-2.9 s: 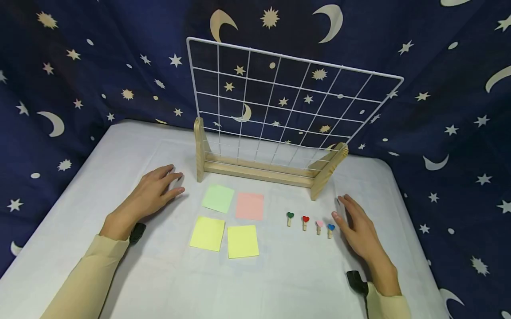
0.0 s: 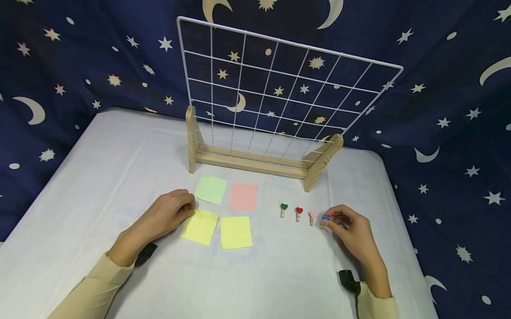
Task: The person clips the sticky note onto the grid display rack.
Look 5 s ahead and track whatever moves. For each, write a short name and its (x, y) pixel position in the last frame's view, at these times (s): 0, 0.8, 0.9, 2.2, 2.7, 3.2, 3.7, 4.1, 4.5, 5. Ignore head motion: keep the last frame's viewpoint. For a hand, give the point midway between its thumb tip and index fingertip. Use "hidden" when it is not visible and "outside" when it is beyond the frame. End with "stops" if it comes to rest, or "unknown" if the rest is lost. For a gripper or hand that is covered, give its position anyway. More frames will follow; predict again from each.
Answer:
yellow sticky note: (200, 227) (209, 213) (210, 210) (213, 163) (214, 152) (214, 146) stops
blue heart clothespin: (326, 220) (314, 212) (314, 212) (258, 160) (238, 147) (225, 138) (222, 136) stops
left hand: (200, 214) (207, 200) (208, 197) (210, 154) (211, 142) (211, 137) stops
right hand: (334, 220) (324, 213) (323, 213) (267, 158) (248, 144) (233, 136) (230, 133) (230, 134) (231, 131) (237, 133)

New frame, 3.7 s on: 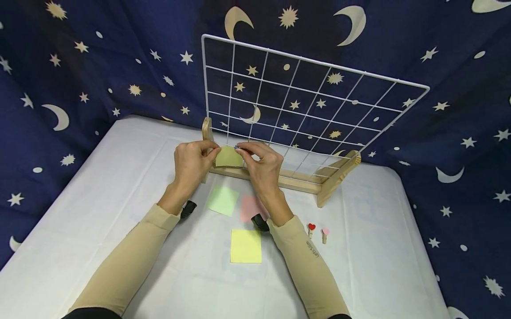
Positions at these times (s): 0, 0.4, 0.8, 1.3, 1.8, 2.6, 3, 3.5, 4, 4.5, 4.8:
left hand: (227, 147) (227, 146) (227, 145) (227, 147) (226, 145) (240, 174) (244, 190) (245, 212) (246, 229) (246, 232) (248, 236)
right hand: (246, 145) (245, 145) (246, 143) (252, 145) (262, 152) (300, 181) (317, 198) (339, 210) (341, 217) (339, 224) (337, 227)

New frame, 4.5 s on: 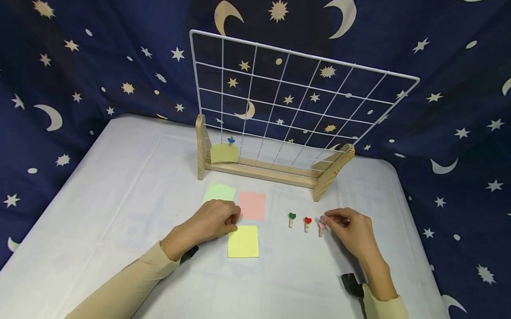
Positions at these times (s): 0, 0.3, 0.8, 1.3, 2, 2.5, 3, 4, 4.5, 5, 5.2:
yellow sticky note: (244, 241) (244, 241) (244, 241) (244, 240) (244, 240) (240, 244) (244, 236) (256, 208) (256, 188) (258, 170) (258, 164)
pink heart clothespin: (321, 228) (321, 228) (321, 228) (321, 228) (322, 227) (319, 218) (309, 213) (290, 181) (285, 169) (279, 159) (280, 156)
left hand: (242, 227) (244, 231) (243, 236) (243, 230) (240, 231) (237, 225) (242, 219) (255, 196) (253, 178) (252, 161) (251, 155)
right hand: (334, 217) (332, 221) (331, 223) (331, 224) (331, 225) (329, 218) (319, 212) (300, 180) (296, 168) (289, 157) (289, 154)

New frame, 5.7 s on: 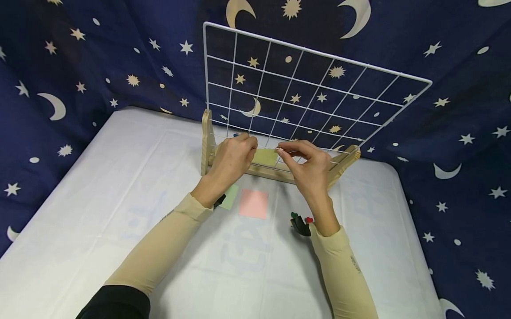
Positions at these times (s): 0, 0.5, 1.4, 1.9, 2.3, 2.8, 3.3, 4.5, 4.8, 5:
left hand: (259, 148) (261, 145) (260, 146) (260, 144) (255, 150) (242, 169) (226, 184) stops
right hand: (287, 147) (286, 146) (285, 146) (295, 150) (298, 155) (310, 173) (322, 193) (317, 215) (318, 217) (318, 219)

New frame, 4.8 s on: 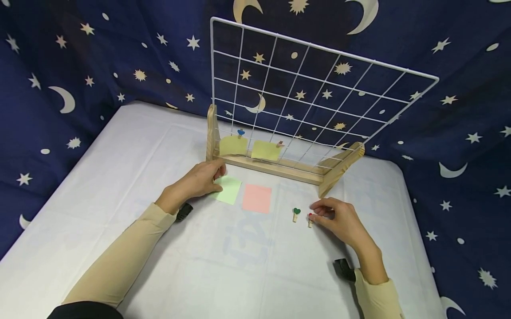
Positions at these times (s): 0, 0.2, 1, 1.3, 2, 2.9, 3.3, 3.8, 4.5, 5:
light green sticky note: (228, 190) (229, 190) (228, 188) (230, 187) (230, 181) (255, 170) (271, 171) (288, 167) (301, 162) (301, 160)
red heart clothespin: (311, 219) (311, 218) (312, 218) (312, 217) (312, 211) (316, 188) (316, 180) (318, 169) (317, 157) (315, 155)
left hand: (231, 183) (231, 182) (228, 178) (229, 175) (228, 167) (253, 166) (271, 165) (288, 162) (299, 158) (299, 154)
right hand: (321, 214) (321, 215) (321, 218) (321, 218) (323, 210) (329, 187) (327, 178) (329, 169) (329, 154) (328, 154)

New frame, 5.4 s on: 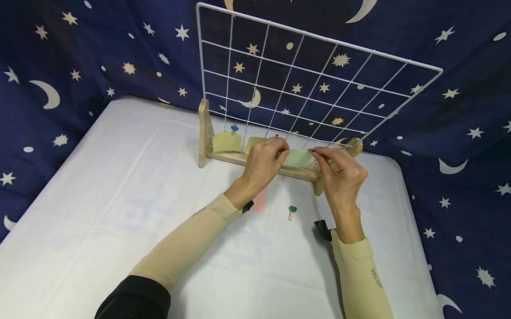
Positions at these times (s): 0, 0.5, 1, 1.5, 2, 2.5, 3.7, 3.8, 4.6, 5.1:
left hand: (297, 151) (297, 151) (297, 151) (292, 150) (291, 159) (277, 168) (252, 187) stops
right hand: (325, 149) (321, 148) (322, 147) (329, 153) (318, 161) (310, 178) (305, 208) (305, 209) (303, 211) (303, 213)

